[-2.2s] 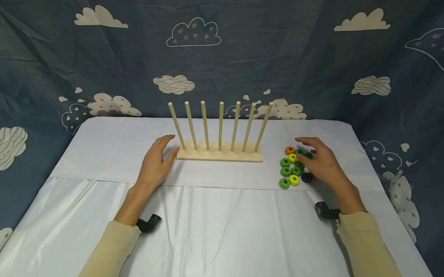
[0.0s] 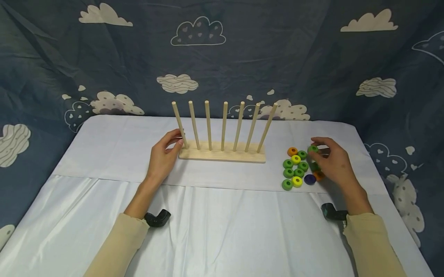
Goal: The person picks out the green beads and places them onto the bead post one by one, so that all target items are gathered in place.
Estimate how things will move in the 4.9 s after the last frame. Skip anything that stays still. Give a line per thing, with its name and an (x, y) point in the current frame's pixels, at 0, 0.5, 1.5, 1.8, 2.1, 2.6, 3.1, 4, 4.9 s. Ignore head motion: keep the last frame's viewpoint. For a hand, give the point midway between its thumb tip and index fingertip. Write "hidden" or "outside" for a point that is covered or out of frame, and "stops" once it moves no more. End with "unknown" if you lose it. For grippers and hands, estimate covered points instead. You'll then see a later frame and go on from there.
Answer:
green wooden bead: (313, 150) (311, 144) (303, 140) (297, 141) (293, 140) (288, 138) (284, 133) (275, 129) (263, 127)
right hand: (319, 145) (318, 139) (309, 139) (304, 139) (299, 139) (295, 138) (291, 134) (284, 129) (273, 128)

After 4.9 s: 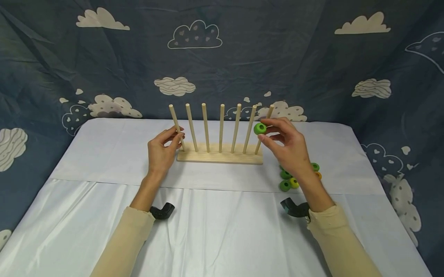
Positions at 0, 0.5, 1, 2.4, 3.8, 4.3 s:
green wooden bead: (260, 129) (254, 129) (246, 124) (231, 123) (213, 116) (207, 111)
right hand: (269, 129) (263, 129) (256, 125) (242, 125) (223, 118) (217, 113)

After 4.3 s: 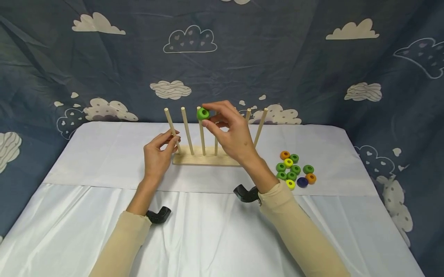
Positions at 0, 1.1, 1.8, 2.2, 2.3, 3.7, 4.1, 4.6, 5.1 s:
green wooden bead: (203, 114) (200, 106) (198, 110) (204, 153) stops
right hand: (212, 116) (210, 109) (210, 113) (210, 116) (211, 116) (247, 129) (261, 134) (269, 138) (281, 140)

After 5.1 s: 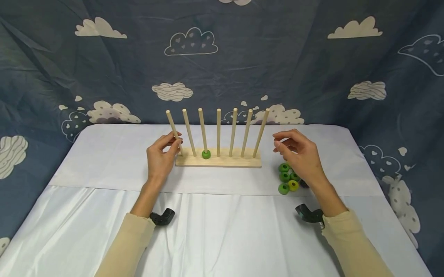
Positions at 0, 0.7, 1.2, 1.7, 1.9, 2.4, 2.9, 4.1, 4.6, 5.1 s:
green wooden bead: (297, 159) (297, 159) (297, 159) (297, 159) (297, 159) (297, 159) (296, 159) (298, 145) (289, 141) (278, 139)
right hand: (283, 140) (302, 143) (309, 146) (309, 153) (308, 155) (307, 159) (304, 158) (305, 144) (297, 141) (286, 139)

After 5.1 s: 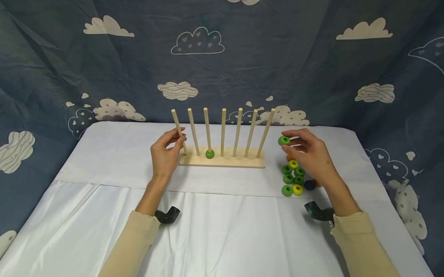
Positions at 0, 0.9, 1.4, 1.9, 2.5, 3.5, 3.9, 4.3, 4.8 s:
green wooden bead: (284, 141) (263, 142) (255, 143) (246, 140) (232, 139) (216, 131) (213, 125) (211, 116) (210, 110)
right hand: (291, 140) (272, 142) (264, 144) (255, 141) (241, 141) (226, 132) (223, 126) (220, 118) (220, 114)

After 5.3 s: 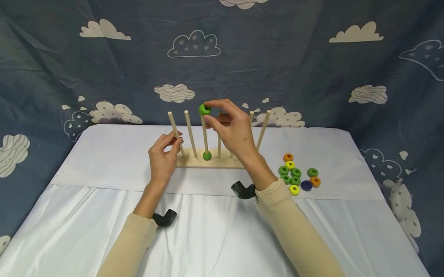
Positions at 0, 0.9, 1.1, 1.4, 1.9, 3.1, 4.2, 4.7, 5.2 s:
green wooden bead: (205, 109) (201, 112) (202, 113) (201, 113) (207, 152) stops
right hand: (214, 113) (213, 115) (213, 115) (214, 116) (216, 118) (249, 137) (272, 146) (278, 148) (285, 151)

